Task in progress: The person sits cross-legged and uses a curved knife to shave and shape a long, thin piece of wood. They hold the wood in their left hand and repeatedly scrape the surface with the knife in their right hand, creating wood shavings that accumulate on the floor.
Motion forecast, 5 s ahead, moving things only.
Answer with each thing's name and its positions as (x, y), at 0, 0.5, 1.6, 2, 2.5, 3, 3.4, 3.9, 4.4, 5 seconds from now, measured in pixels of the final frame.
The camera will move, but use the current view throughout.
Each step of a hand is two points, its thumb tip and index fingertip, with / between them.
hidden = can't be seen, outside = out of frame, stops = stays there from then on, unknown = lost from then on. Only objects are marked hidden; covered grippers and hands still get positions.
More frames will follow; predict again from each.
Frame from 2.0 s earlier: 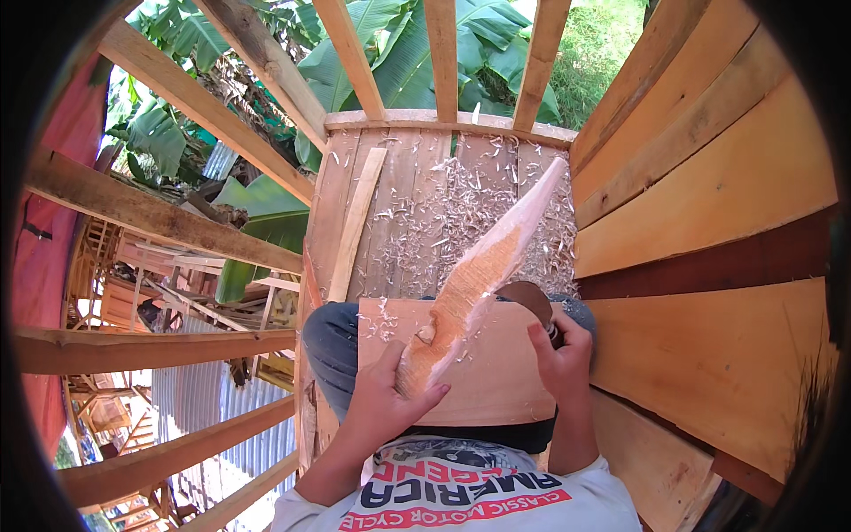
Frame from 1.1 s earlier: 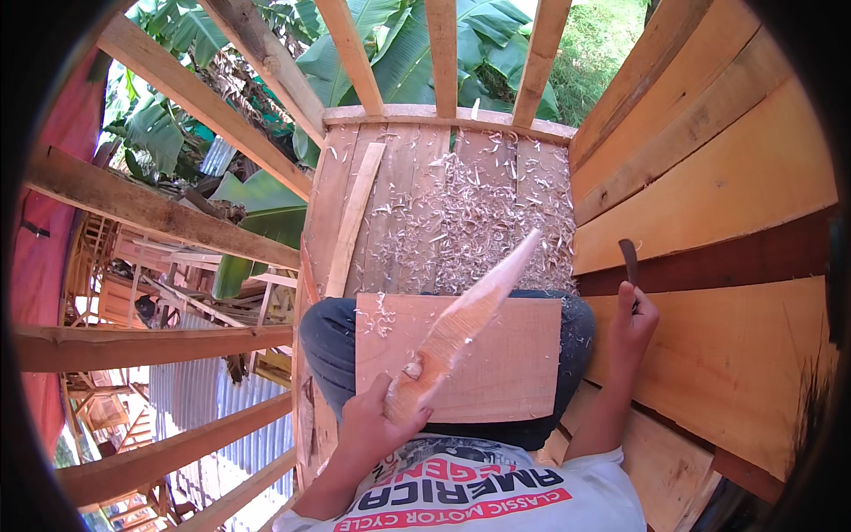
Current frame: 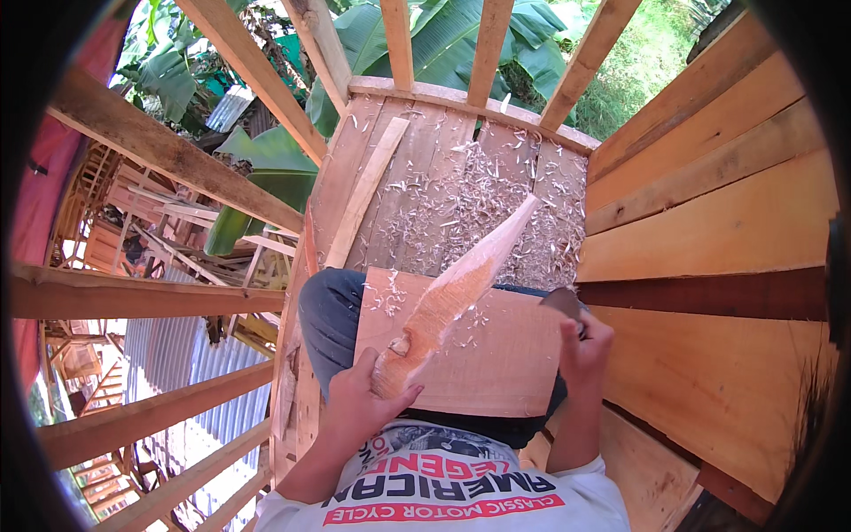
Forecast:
tapered carved wood piece: (445, 302) (489, 337) (503, 327) (487, 321) (476, 342) (474, 370) (471, 347) (452, 338) (468, 352) (452, 333)
curved knife: (565, 306) (577, 285) (565, 309) (526, 326) (599, 304) (579, 303) (505, 355) (547, 330) (568, 307) (498, 343)
left hand: (419, 389)/(386, 369) (451, 406)/(417, 382) (464, 392)/(466, 388) (451, 384)/(439, 374) (439, 405)/(424, 394) (425, 417)/(415, 405) (436, 410)/(422, 398) (421, 401)/(405, 391) (417, 405)/(400, 388) (408, 396)/(386, 373)
right hand: (559, 317)/(569, 334) (567, 295)/(576, 318) (517, 326)/(507, 332) (521, 337)/(530, 346) (593, 316)/(584, 333) (571, 319)/(570, 338) (502, 363)/(528, 362) (542, 340)/(549, 348) (560, 324)/(566, 344) (498, 356)/(527, 358)

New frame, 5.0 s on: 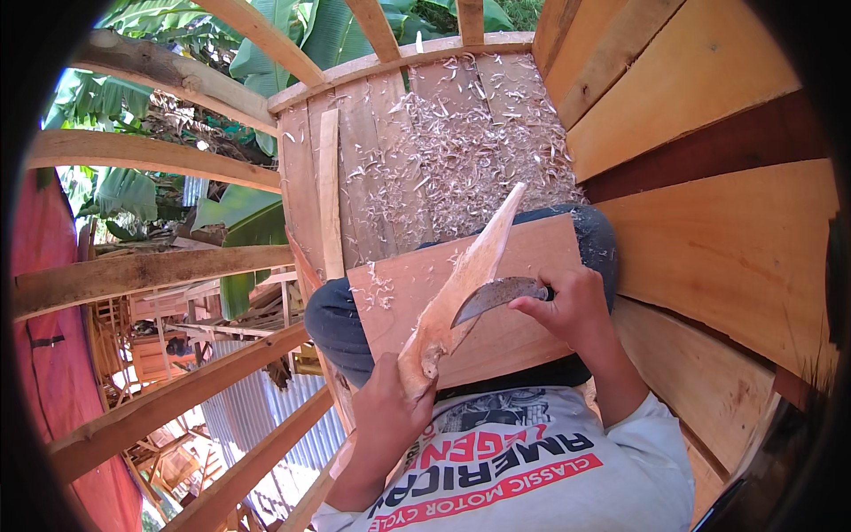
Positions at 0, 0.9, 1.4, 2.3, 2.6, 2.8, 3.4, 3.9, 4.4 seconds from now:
tapered carved wood piece: (455, 298) (469, 322) (411, 270) (451, 367) (457, 364) (455, 365) (463, 367) stops
curved knife: (505, 290) (542, 233) (500, 276) (474, 349) (500, 295) (501, 301) (489, 349) (482, 340) (503, 276)
left hand: (435, 379)/(404, 366) (448, 395)/(420, 385) (430, 365)/(409, 337) (445, 430)/(416, 420) (449, 426)/(419, 419) (447, 424)/(417, 418) (452, 426)/(424, 419) stops
right hand: (508, 306)/(546, 292) (540, 247)/(571, 263) (498, 292)/(521, 295) (481, 357)/(514, 345) (505, 306)/(543, 296) (506, 312)/(545, 301) (495, 351)/(536, 337) (488, 348)/(528, 332) (507, 285)/(551, 272)

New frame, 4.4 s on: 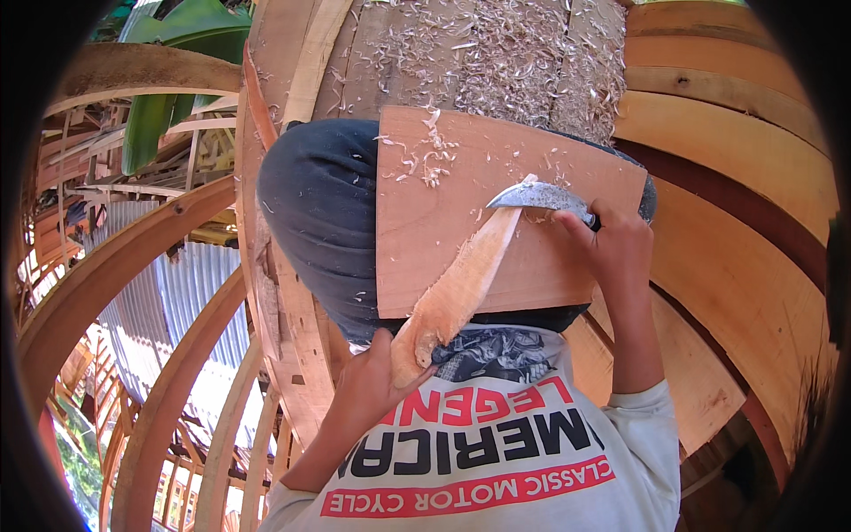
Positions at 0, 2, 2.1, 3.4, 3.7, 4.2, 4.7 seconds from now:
tapered carved wood piece: (459, 286) (466, 303) (466, 303) (472, 303) (473, 296) (474, 298) (476, 303)
curved knife: (545, 197) (602, 176) (618, 178) (621, 193) (501, 307) (557, 258) (602, 169)
left hand: (431, 369)/(391, 350) (433, 381)/(403, 354) (432, 382)/(402, 355) (433, 381)/(407, 353) (438, 378)/(416, 344) (435, 382)/(423, 341) (433, 386)/(428, 340)
right hand: (557, 212)/(595, 216) (592, 212)/(618, 232) (598, 211)/(621, 234) (604, 220)/(623, 248) (515, 313)/(555, 308) (555, 275)/(592, 289) (597, 203)/(617, 223)

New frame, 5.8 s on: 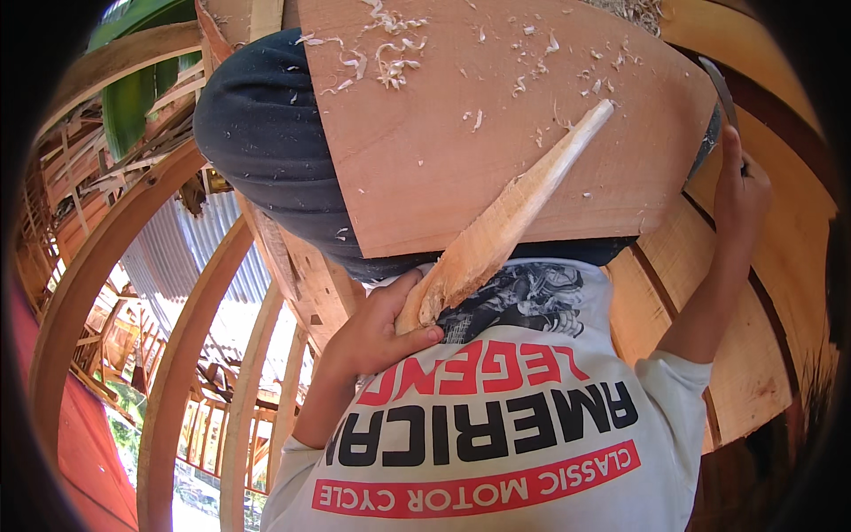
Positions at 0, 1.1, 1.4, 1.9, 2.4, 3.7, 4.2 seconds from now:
tapered carved wood piece: (492, 231) (506, 229) (505, 230) (508, 234) (510, 233) (508, 235) (495, 84)
curved knife: (723, 97) (564, 222) (618, 150) (693, 121) (693, 106) (703, 100) (654, 67)
left hand: (446, 330)/(439, 275) (462, 324)/(425, 289) (464, 321)/(428, 285) (466, 320)/(426, 284) (466, 322)/(427, 288) (464, 320)/(425, 286) (460, 250)/(368, 205)
right hand: (699, 117)/(704, 152) (589, 228)/(635, 232) (616, 182)/(655, 199) (679, 152)/(693, 177) (683, 140)/(695, 165) (693, 129)/(698, 158) (632, 107)/(642, 147)

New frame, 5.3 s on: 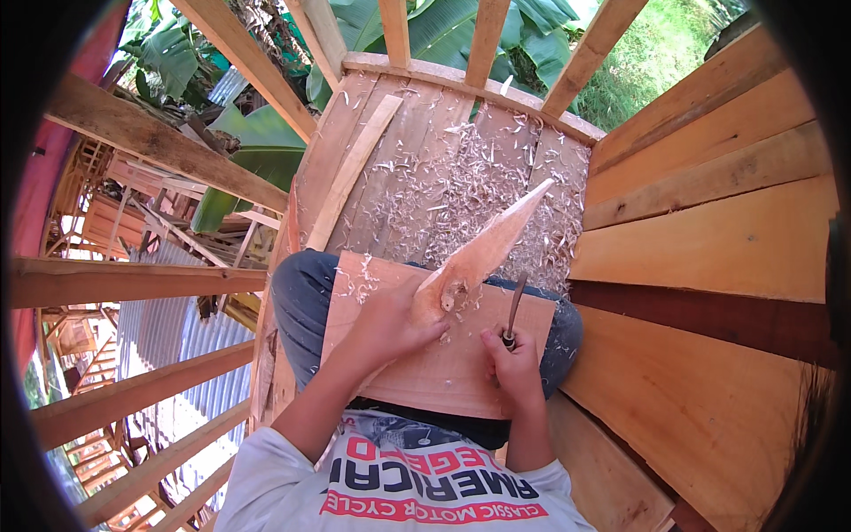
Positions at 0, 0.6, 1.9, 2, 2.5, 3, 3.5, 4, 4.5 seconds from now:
tapered carved wood piece: (472, 263) (465, 255) (450, 273) (427, 288) (391, 386) (397, 382) (402, 389) stops
curved knife: (516, 303) (513, 301) (513, 301) (506, 306) (452, 361) (436, 374) (440, 382) (461, 360) (522, 286)
left hand: (445, 326)/(432, 281) (432, 319)/(430, 279) (417, 341)/(416, 296) (395, 354)/(390, 309) (363, 444)/(360, 421) (363, 434)/(360, 412) (360, 437)/(363, 412) stops
right hand: (481, 331)/(487, 351) (481, 329)/(486, 348) (480, 331)/(489, 349) (477, 333)/(487, 350) (459, 373)/(472, 378) (467, 377)/(475, 371) (468, 383)/(477, 380) (479, 372)/(491, 369) (520, 322)/(533, 326)

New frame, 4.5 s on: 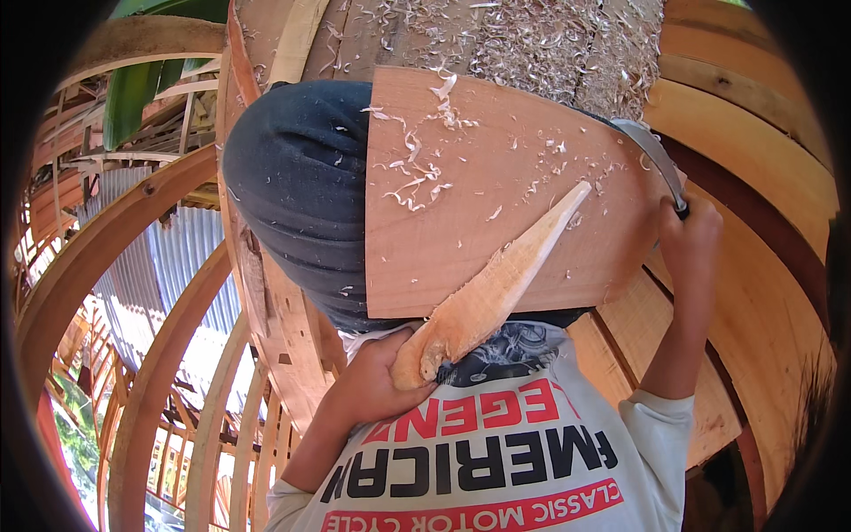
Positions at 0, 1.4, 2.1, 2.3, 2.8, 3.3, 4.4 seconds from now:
curved knife: (656, 153) (586, 202) (544, 249) (588, 199) (701, 191) (550, 244) (608, 208)
left hand: (431, 387)/(432, 334) (436, 393)/(438, 342) (429, 397)/(434, 355) (433, 392)/(433, 362) (429, 393)/(423, 366) (424, 396)/(410, 374) (430, 409)/(415, 384)
right hand: (653, 204)/(664, 212) (624, 231)/(638, 229) (587, 278)/(601, 269) (624, 233)/(636, 229) (679, 238)/(686, 251) (576, 288)/(599, 289) (625, 251)/(639, 256)

